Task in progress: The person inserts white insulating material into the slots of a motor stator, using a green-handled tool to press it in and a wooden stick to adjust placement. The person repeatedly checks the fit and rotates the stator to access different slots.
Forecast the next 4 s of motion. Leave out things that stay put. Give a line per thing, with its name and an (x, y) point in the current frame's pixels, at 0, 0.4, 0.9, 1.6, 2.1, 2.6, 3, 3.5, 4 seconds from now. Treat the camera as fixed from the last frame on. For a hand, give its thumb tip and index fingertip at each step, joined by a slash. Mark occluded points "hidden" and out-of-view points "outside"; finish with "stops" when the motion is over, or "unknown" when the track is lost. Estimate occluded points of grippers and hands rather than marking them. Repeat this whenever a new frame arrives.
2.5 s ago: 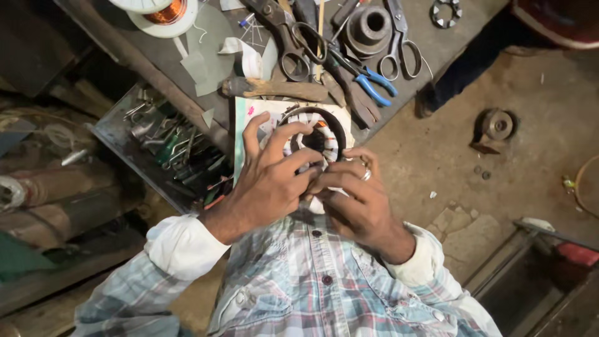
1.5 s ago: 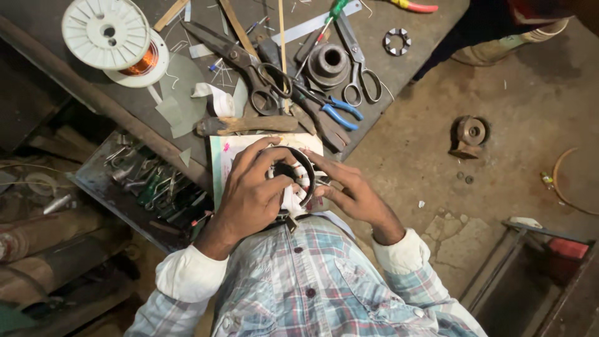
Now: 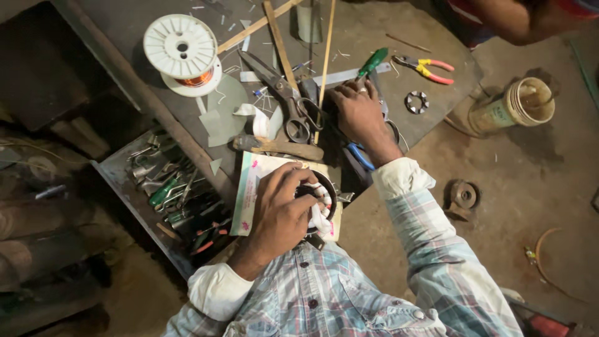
flat brown wooden strip: (281, 47) (281, 47) (281, 47) (281, 47) (251, 28) (259, 52) stops
right hand: (336, 104)/(323, 87) (332, 111)/(325, 101) (337, 118)/(328, 103) (306, 64)/(312, 52) (258, 44)/(251, 14) (357, 84)/(353, 74) (328, 168)/(327, 154) (329, 158)/(332, 149) (351, 163)/(345, 161)

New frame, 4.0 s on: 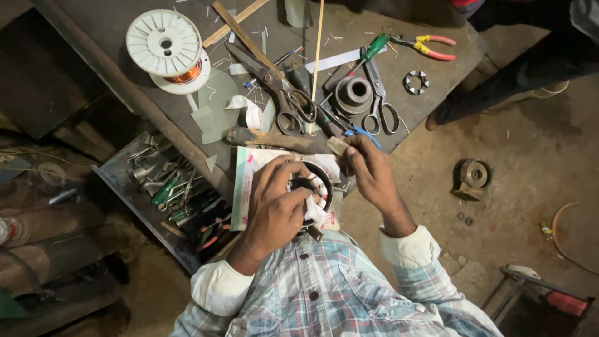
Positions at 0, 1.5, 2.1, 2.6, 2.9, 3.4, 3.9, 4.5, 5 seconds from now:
motor stator in finned housing: (307, 189) (309, 199) (314, 200) (316, 204) (312, 209) (314, 204) (312, 201) (308, 186) (308, 188)
white insulating tape strip: (314, 212) (330, 218) (333, 202) (330, 207) (328, 213) (327, 199) (327, 197) (321, 180) (321, 179)
small flat wooden wedge tool: (339, 147) (314, 254) (303, 232) (291, 217) (292, 219) (298, 215) (292, 217) (304, 224) (305, 221)
left hand: (306, 200)/(312, 194) (315, 197)/(315, 195) (317, 196)/(323, 194) (310, 198)/(317, 199) (309, 200)/(316, 200) (308, 192)/(315, 191) (313, 192)/(315, 187) (307, 178)/(317, 172) (311, 180)/(319, 173)
right hand: (349, 149)/(343, 147) (358, 252)/(349, 246) (351, 246)/(337, 228) (343, 239)/(321, 223) (319, 241)/(312, 229) (357, 229)/(330, 217) (339, 216)/(324, 212) (361, 207)/(331, 202) (356, 210)/(328, 203)

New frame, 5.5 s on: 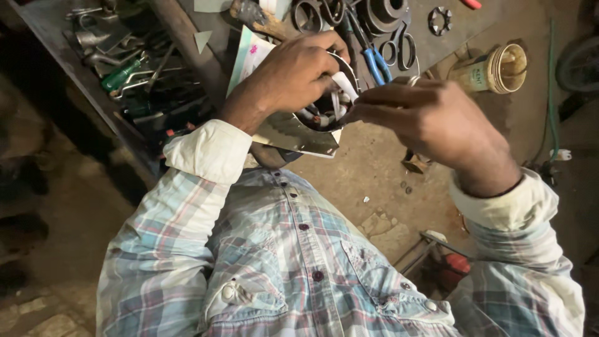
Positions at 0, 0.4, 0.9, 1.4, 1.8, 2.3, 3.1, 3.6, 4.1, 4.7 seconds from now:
white insulating tape strip: (343, 86) (343, 85) (342, 86) (344, 87) (348, 86) (352, 95) (346, 143) (364, 154) (381, 162) (381, 163)
small flat wooden wedge tool: (344, 116) (344, 99) (342, 100) (346, 102) (365, 79) (389, 50) hidden hidden hidden hidden
left hand: (332, 79)/(335, 75) (332, 84)/(330, 81) (327, 81)/(332, 80) (336, 90)/(343, 82) (336, 85)/(338, 79) (338, 90)/(349, 85) (367, 166)/(358, 166) (408, 184)/(402, 176) (444, 201)/(430, 190) (436, 206)/(433, 203)
right hand: (383, 101)/(355, 107) (371, 111)/(354, 106) (372, 105)/(352, 105) (372, 117)/(355, 110) (350, 118)/(332, 120) (396, 53)/(400, 36) (401, 144)/(392, 139) (362, 153)/(347, 140) (361, 157)/(360, 147) (376, 184)/(370, 156)

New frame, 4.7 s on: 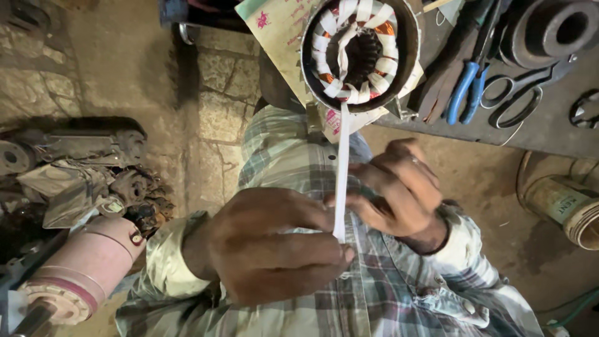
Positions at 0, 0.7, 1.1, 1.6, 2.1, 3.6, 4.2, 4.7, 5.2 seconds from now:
motor stator in finned housing: (359, 51) (359, 51) (359, 51) (359, 51) (359, 51) (359, 51) (346, 72) (338, 69) (336, 68)
white insulating tape strip: (343, 173) (322, 190) (319, 191) (323, 190) (327, 184) (364, 145) (373, 189) (384, 174) (376, 184)
left hand: (348, 268)/(347, 262) (304, 259)/(310, 247) (305, 255)/(303, 254) (310, 247)/(312, 252) (297, 167)/(317, 152) (382, 157)/(374, 149) (287, 100)/(303, 24) (305, 89)/outside (325, 147)/(300, 113)
right hand: (336, 194)/(356, 162) (365, 280)/(348, 258) (346, 178)/(333, 159) (348, 166)/(334, 163) (350, 164)/(351, 154) (355, 123)/(363, 111) (354, 150)/(353, 146) (360, 150)/(359, 144) (355, 157)/(365, 157)

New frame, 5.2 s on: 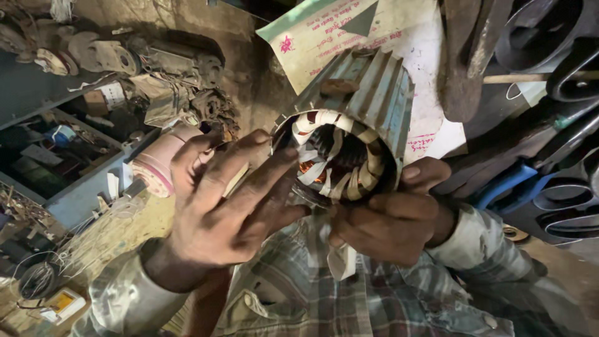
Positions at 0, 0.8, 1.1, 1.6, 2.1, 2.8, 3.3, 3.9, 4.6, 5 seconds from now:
motor stator in finned housing: (342, 133) (341, 132) (341, 133) (341, 128) (341, 131) (339, 126) (345, 134) (354, 145) (332, 152) (332, 152)
white insulating tape strip: (342, 259) (343, 259) (351, 259) (357, 258) (370, 254) (373, 257) (374, 264) (290, 239) (287, 199) (290, 196)
left hand: (299, 217)/(283, 179) (306, 202)/(263, 117) (312, 188)/(293, 77) (317, 188)/(329, 88) (310, 178)/(306, 130) (285, 184)/(298, 174) (332, 152)/(307, 144) (341, 157)/(307, 136) (295, 179)/(298, 163) (283, 201)/(285, 184)
right hand: (338, 221)/(345, 227) (332, 223)/(333, 219) (326, 233)/(331, 229) (363, 238)/(348, 215) (357, 224)/(342, 203) (336, 227)/(332, 206) (343, 224)/(348, 219) (296, 222)/(301, 234) (270, 198)/(271, 187) (283, 194)/(285, 188)

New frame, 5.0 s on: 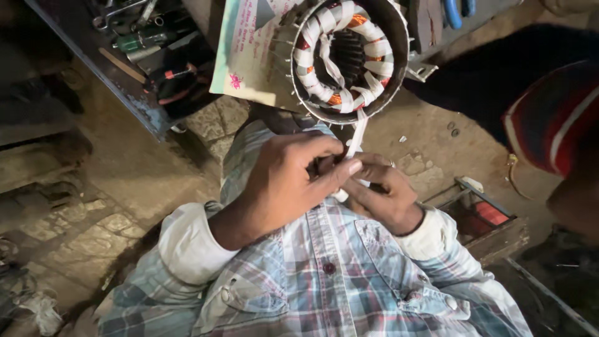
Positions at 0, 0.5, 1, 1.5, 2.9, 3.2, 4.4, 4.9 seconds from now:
motor stator in finned housing: (346, 58) (346, 58) (346, 58) (346, 58) (341, 64) (336, 65) (287, 68) (295, 59)
white insulating tape strip: (357, 139) (356, 130) (356, 130) (356, 130) (364, 127) (362, 136) hidden hidden
left hand: (355, 165)/(341, 157) (337, 151)/(330, 142) (305, 140)/(304, 135) (305, 128)/(306, 111) (353, 161)/(353, 152) (364, 172)/(347, 154) unknown
right hand: (346, 188)/(342, 177) (317, 155)/(316, 152) (396, 130)/(392, 120) (427, 101)/(424, 96) (415, 99)/(407, 81) (390, 146)/(381, 128) (302, 108)/(304, 111) (290, 106)/(280, 100)

